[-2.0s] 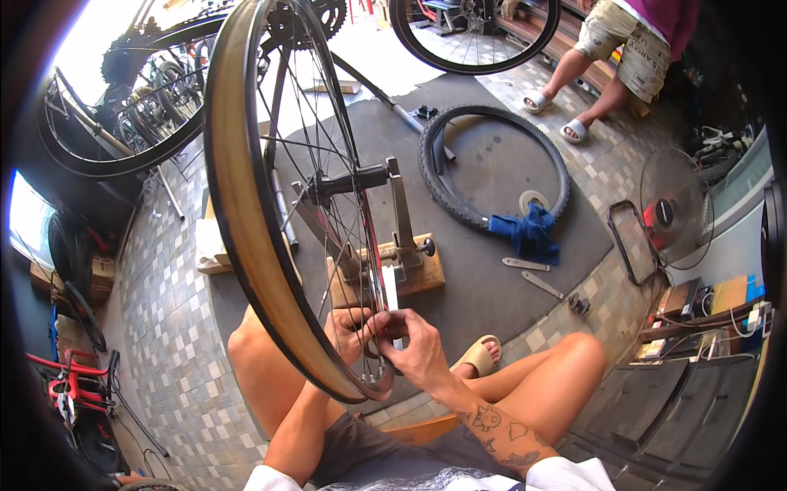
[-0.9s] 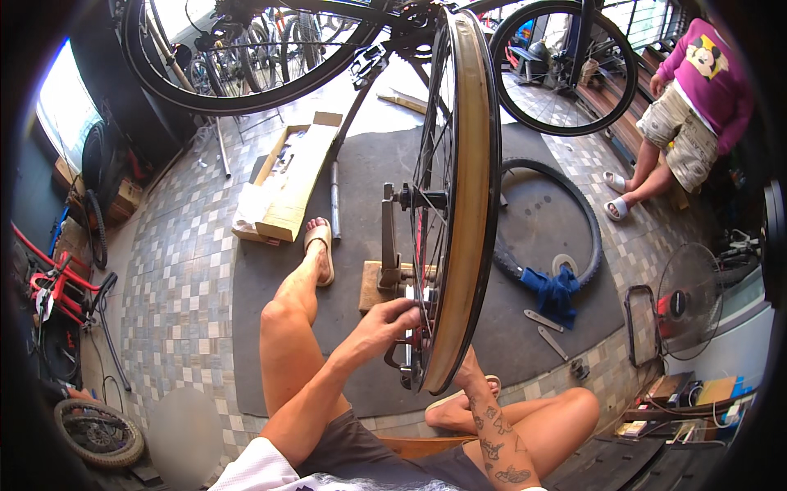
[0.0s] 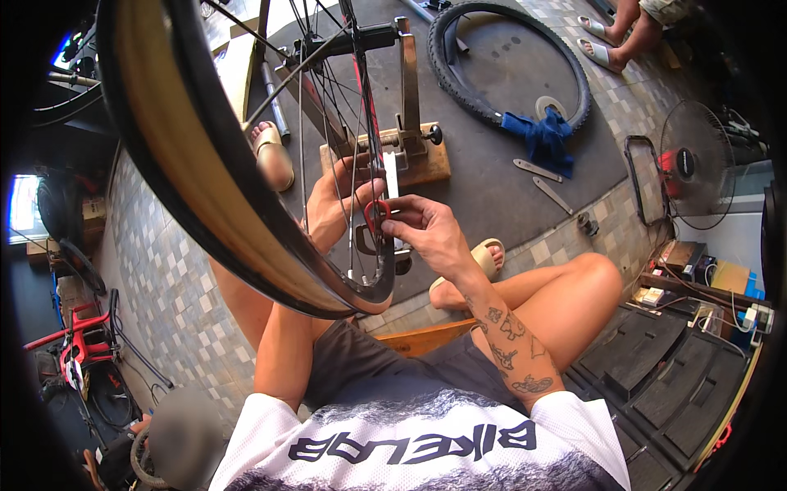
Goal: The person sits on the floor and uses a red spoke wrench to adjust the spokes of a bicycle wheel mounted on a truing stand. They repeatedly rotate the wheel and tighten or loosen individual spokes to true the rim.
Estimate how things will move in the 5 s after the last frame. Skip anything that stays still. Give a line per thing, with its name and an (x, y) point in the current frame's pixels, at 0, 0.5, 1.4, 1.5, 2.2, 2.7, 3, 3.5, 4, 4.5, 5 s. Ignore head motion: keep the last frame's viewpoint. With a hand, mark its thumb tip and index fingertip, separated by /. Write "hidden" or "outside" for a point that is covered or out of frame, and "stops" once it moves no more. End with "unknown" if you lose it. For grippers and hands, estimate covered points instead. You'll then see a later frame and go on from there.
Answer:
black and red bicycle wheel without tire: (289, 80) (312, 61) (337, 61) (340, 61) (352, 52) (300, 64) (296, 69) (293, 69) (288, 81) (288, 85) (291, 78)
red ring spoke wrench: (376, 214) (387, 216) (377, 225) (380, 223) (414, 215) (384, 224) (384, 218) (374, 218) (374, 220) (374, 223) (391, 181)
left hand: (380, 183)/(372, 161) (379, 188)/(372, 159) (367, 220)/(375, 214) (371, 223)/(377, 217) (365, 197)/(371, 201) (382, 210)/(376, 214) (385, 200)/(376, 208) (361, 204)/(369, 202) (388, 215)/(382, 208) (374, 212)/(384, 211) (382, 193)/(363, 184)
right hand: (384, 226)/(381, 207) (392, 230)/(386, 204) (384, 229)/(381, 198) (385, 231)/(382, 199) (387, 220)/(392, 200) (381, 242)/(384, 198) (373, 226)/(391, 200) (378, 219)/(379, 194) (384, 223)/(380, 192) (382, 224)/(375, 198) (396, 192)/(396, 186)

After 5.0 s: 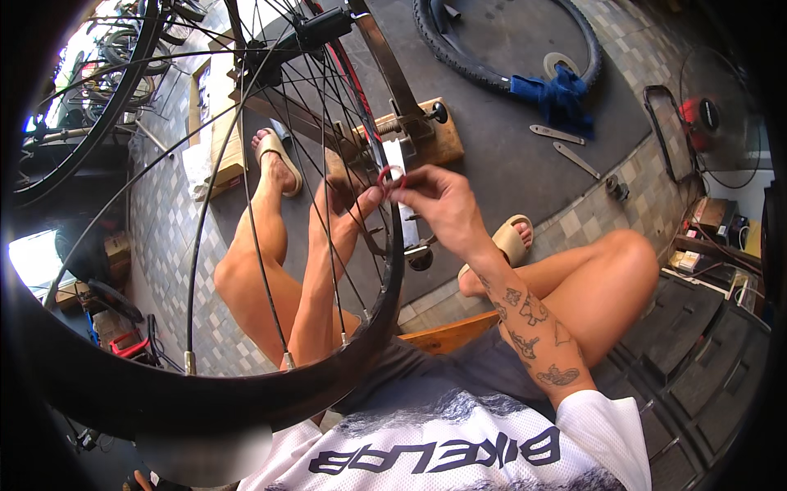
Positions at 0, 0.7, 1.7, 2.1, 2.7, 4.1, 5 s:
black and red bicycle wheel without tire: (258, 92) (249, 93) (291, 59) (301, 56) (297, 57) (270, 80) (257, 109)
red ring spoke wrench: (391, 179) (389, 227) (393, 222) (388, 216) (391, 213) (396, 205) (387, 212)
left hand: (383, 194)/(363, 186) (383, 167)/(378, 140) (385, 217)/(384, 210) (366, 205)/(372, 205) (368, 203)/(370, 204) (358, 195)/(356, 182) (355, 191)/(367, 180)
right hand: (399, 191)/(398, 183) (397, 240)/(393, 233) (393, 231)/(386, 195) (392, 225)/(382, 195) (391, 230)/(386, 201) (395, 219)/(395, 189) (391, 230)/(389, 204)

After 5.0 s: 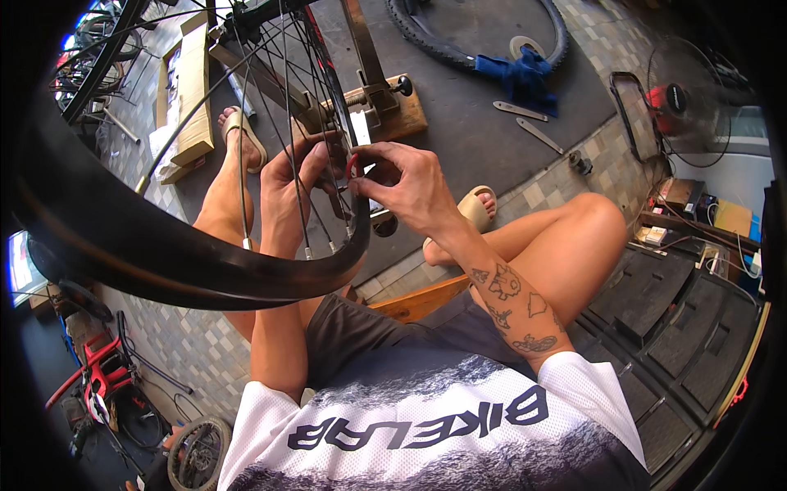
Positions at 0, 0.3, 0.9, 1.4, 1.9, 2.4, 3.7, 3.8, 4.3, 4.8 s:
black and red bicycle wheel without tire: (234, 68) (225, 69) (231, 63) (229, 65) (233, 47) (287, 20) (291, 26) (293, 25) (277, 22) (287, 23)
red ring spoke wrench: (353, 167) (346, 172) (356, 156) (347, 180) (361, 182) (356, 174) (353, 176) (353, 175) (354, 169) (363, 163)
left hand: (322, 145)/(334, 138) (324, 148)/(332, 139) (321, 143)/(334, 133) (340, 140)/(348, 131) (340, 179)/(348, 188) (336, 168)/(339, 159) (349, 162)/(344, 164) (348, 159)/(341, 167) (347, 143)/(347, 134) (351, 140)/(347, 123)
right hand: (357, 184)/(355, 159) (351, 186)/(355, 159) (363, 162)/(357, 147) (361, 192)/(361, 181) (357, 194)/(348, 169) (355, 186)/(355, 159) (352, 192)/(356, 154) (349, 189)/(362, 152) (357, 179)/(345, 162) (370, 171)/(366, 155)

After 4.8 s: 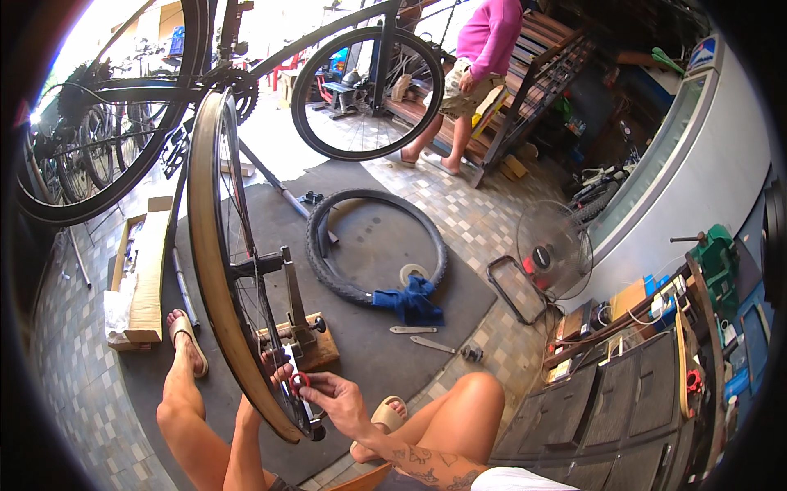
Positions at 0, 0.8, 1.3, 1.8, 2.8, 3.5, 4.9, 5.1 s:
black and red bicycle wheel without tire: (246, 268) (243, 267) (215, 279) (215, 284) (248, 269) (247, 268) (214, 277) (212, 281)
red ring spoke wrench: (299, 383) (292, 398) (287, 384) (287, 393) (300, 389) (299, 387) (352, 303) (321, 324)
left hand: (288, 367)/(284, 354) (287, 359)/(274, 345) (259, 370)/(265, 368) (259, 363)/(265, 360) (283, 385)/(287, 380) (281, 385)/(286, 381) (292, 385)/(290, 373) (283, 370)/(284, 356)
right hand: (304, 389)/(300, 378) (298, 408)/(293, 391) (291, 395)/(290, 380) (296, 401)/(292, 388) (298, 396)/(291, 379) (296, 395)/(290, 381) (359, 331)/(360, 302) (330, 342)/(327, 328)

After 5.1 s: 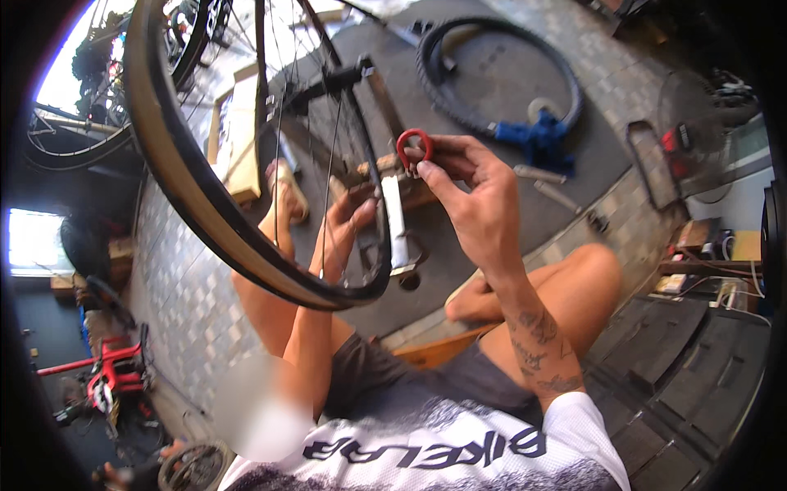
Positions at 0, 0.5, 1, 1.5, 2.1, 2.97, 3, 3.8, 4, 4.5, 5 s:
black and red bicycle wheel without tire: (283, 117) (277, 122) (279, 110) (311, 102) (329, 96) (323, 104) (322, 104) (314, 96) (303, 99) (369, 93) (378, 80)
red ring spoke wrench: (413, 147) (371, 235) (378, 246) (389, 246) (399, 235) (393, 244) (391, 246) (424, 197) (428, 197) hidden hidden
left hand: (371, 208)/(377, 192) (372, 207)/(370, 192) (363, 228)/(369, 224) (384, 225)/(382, 239) (391, 227)/(390, 232) (390, 229)/(384, 233) (385, 226)/(381, 232) (384, 205)/(387, 194) (381, 206)/(384, 190) (367, 213)/(373, 200) (226, 219)/(259, 203)
right hand: (424, 172)/(422, 153) (383, 243)/(382, 231) (383, 252)/(380, 229) (382, 255)/(386, 227) (390, 252)/(389, 217) (388, 253)/(389, 233) (387, 252)/(387, 234) (420, 201)/(425, 193) (428, 202)/(431, 194) (457, 191)/(446, 205) (435, 271)/(436, 270)

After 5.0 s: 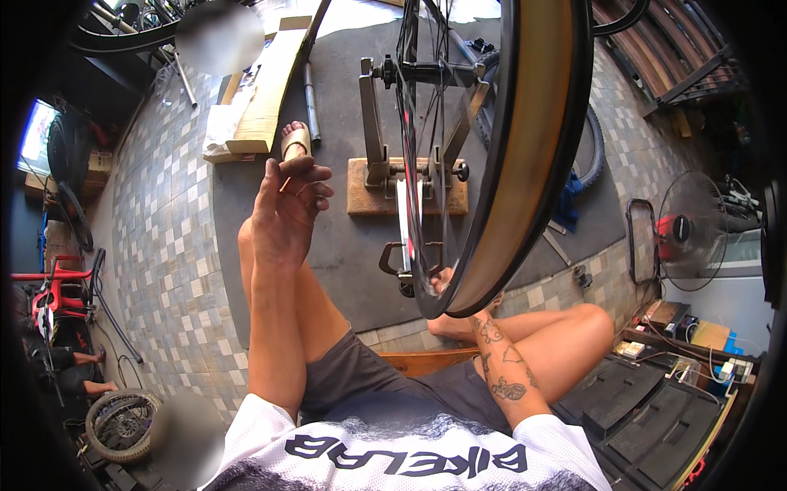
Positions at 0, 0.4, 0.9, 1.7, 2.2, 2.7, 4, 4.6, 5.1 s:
black and red bicycle wheel without tire: (486, 92) (477, 92) (465, 88) (390, 110) (492, 83) (434, 129) (342, 100) (356, 76) (369, 83)
red ring spoke wrench: hidden hidden hidden hidden hidden hidden (449, 224) (418, 222) (425, 220)
left hand: (261, 165)/(307, 161) (284, 164)/(315, 164) (297, 163)/(323, 165) (294, 165)/(321, 170) (392, 187)/(395, 186) (415, 181)/(425, 176) (406, 196)/(407, 187) (399, 196)/(403, 187) (415, 211)/(418, 207)
right hand: (431, 282)/(430, 282) (415, 292)/(415, 284) (433, 304)/(432, 292) (418, 305)/(431, 285) (438, 315)/(448, 283) (449, 266)/(455, 262) (454, 231)/(459, 227) (424, 233)/(427, 227) (427, 231)/(432, 226)

